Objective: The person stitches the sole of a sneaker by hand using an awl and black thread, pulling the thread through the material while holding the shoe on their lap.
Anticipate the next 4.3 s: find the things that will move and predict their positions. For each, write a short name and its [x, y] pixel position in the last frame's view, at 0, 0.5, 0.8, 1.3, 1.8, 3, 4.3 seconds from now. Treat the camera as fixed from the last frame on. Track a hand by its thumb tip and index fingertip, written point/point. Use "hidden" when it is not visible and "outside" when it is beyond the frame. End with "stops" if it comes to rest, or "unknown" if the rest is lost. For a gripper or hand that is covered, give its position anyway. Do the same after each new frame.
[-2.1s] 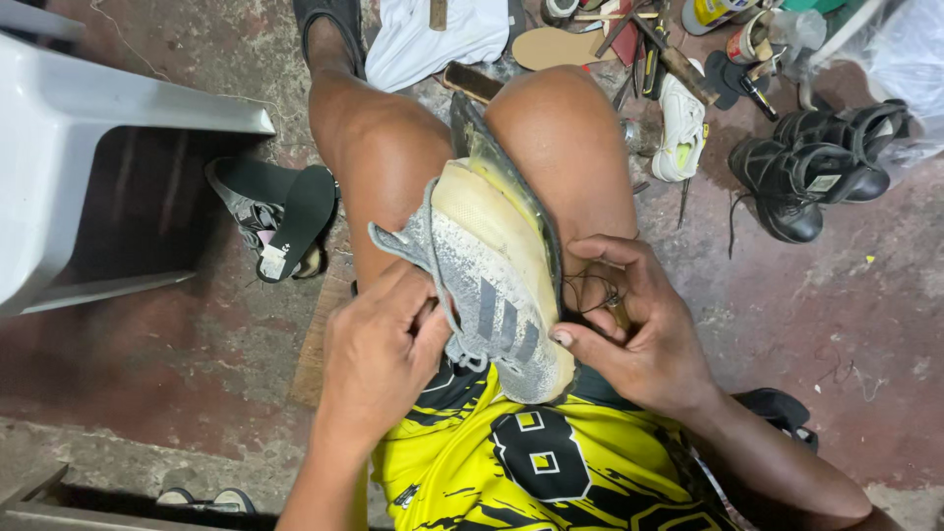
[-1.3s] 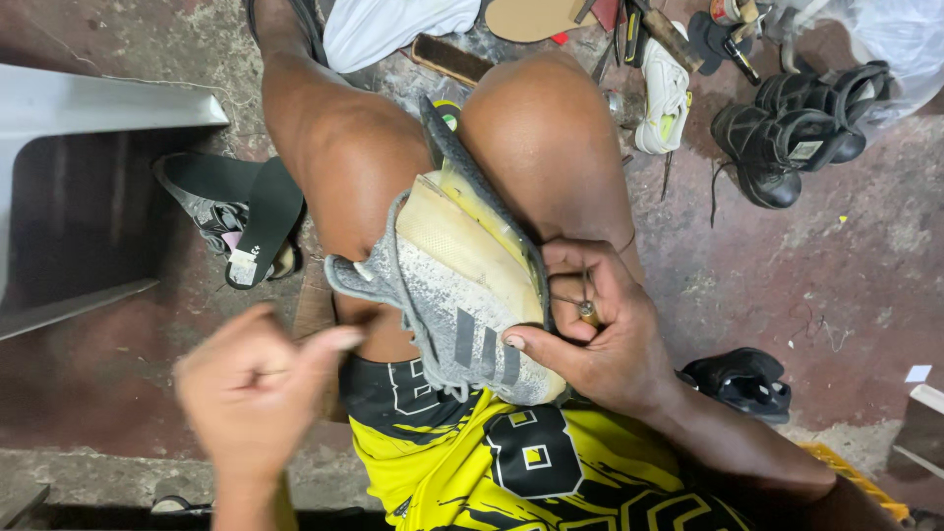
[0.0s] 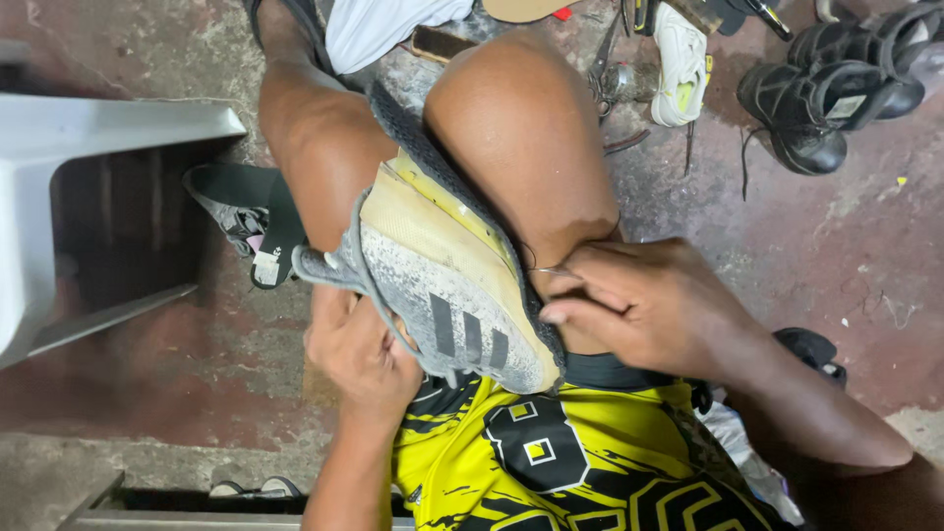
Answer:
stitching awl: [568, 274] [554, 273] [631, 252] [594, 276] [558, 300] [555, 277] [559, 270]
black thread: [531, 260] [525, 262] [556, 264] [570, 242] [574, 227] hidden [307, 279]
left hand: [406, 294]/[395, 307] [427, 323]/[428, 281] [450, 324]/[439, 286] [463, 330]/[445, 303] [413, 341]/[399, 340] [472, 296]/[468, 271] [426, 330]/[431, 322]
right hand: [555, 315]/[565, 277] [549, 293]/[548, 265] [594, 264]/[599, 271] [475, 311]/[497, 310] [510, 294]/[525, 295] [573, 289]/[537, 264] [576, 265]/[536, 265]

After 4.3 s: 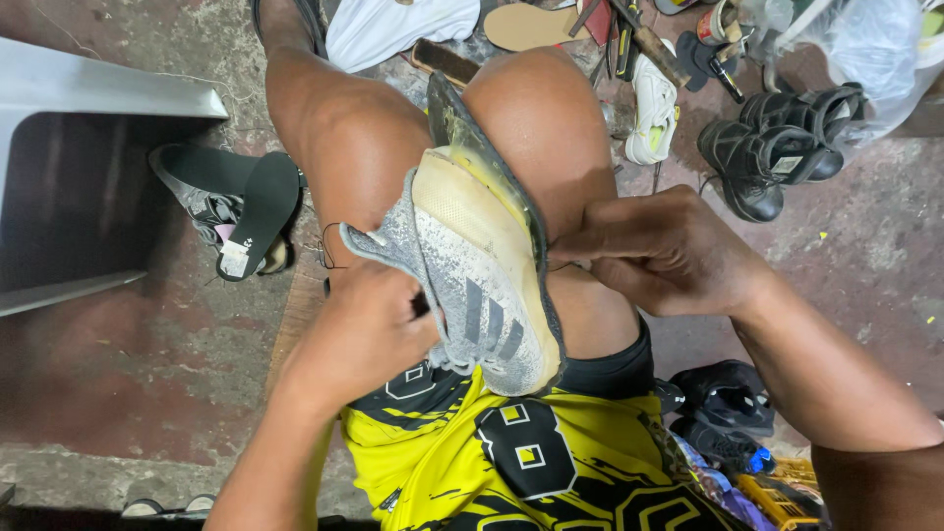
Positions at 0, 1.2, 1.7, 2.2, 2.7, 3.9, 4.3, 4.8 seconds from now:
gray knit sneaker with loose sole: [469, 258] [473, 248] [519, 244] [521, 253] [488, 263] [469, 262] [478, 260] [478, 260]
stitching awl: [578, 263] [587, 267] [618, 260] [624, 272] [609, 270] hidden hidden [625, 235]
black thread: [326, 248] [343, 246] [357, 288] [331, 294] hidden [346, 277] [347, 280] [577, 260]
left hand: [440, 312]/[443, 305] [481, 294]/[490, 237] [278, 327]/[293, 340] [458, 322]/[464, 293] [375, 276]/[402, 294] [464, 299]/[476, 287] [465, 301]/[482, 270] [449, 303]/[458, 306]
right hand: [593, 260]/[558, 255] [568, 264]/[565, 257] [586, 262]/[591, 260] [594, 274]/[599, 270] [587, 274]/[583, 264] [567, 276]/[569, 261] [559, 281]/[585, 262] [595, 252]/[640, 219]

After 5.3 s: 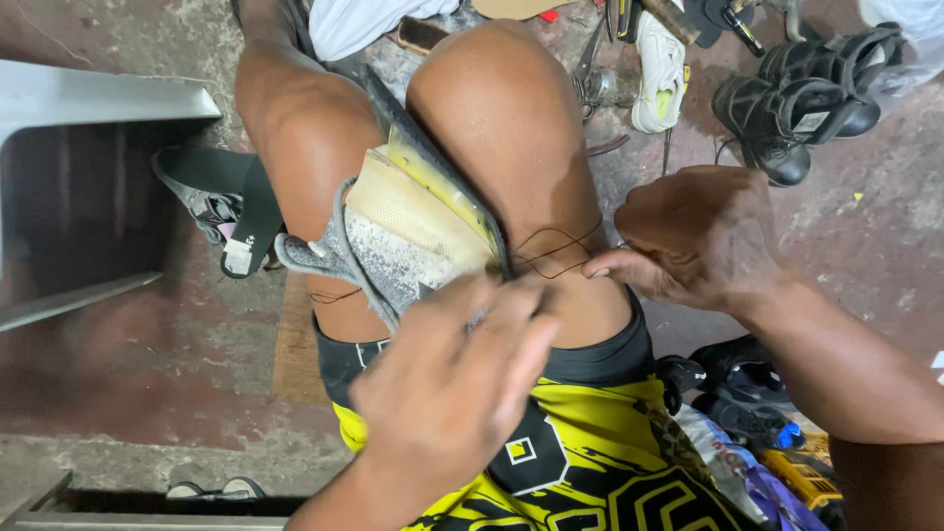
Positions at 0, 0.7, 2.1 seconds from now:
gray knit sneaker with loose sole: [417, 243] [417, 231] [411, 216]
stitching awl: [622, 248] [605, 282] [557, 286]
black thread: [550, 254] [507, 300] [577, 199]
left hand: [527, 323]/[505, 291] [465, 299]/[486, 238] [523, 337]/[510, 256]
right hand: [584, 272]/[655, 244] [572, 306]/[574, 298] [591, 269]/[567, 232]

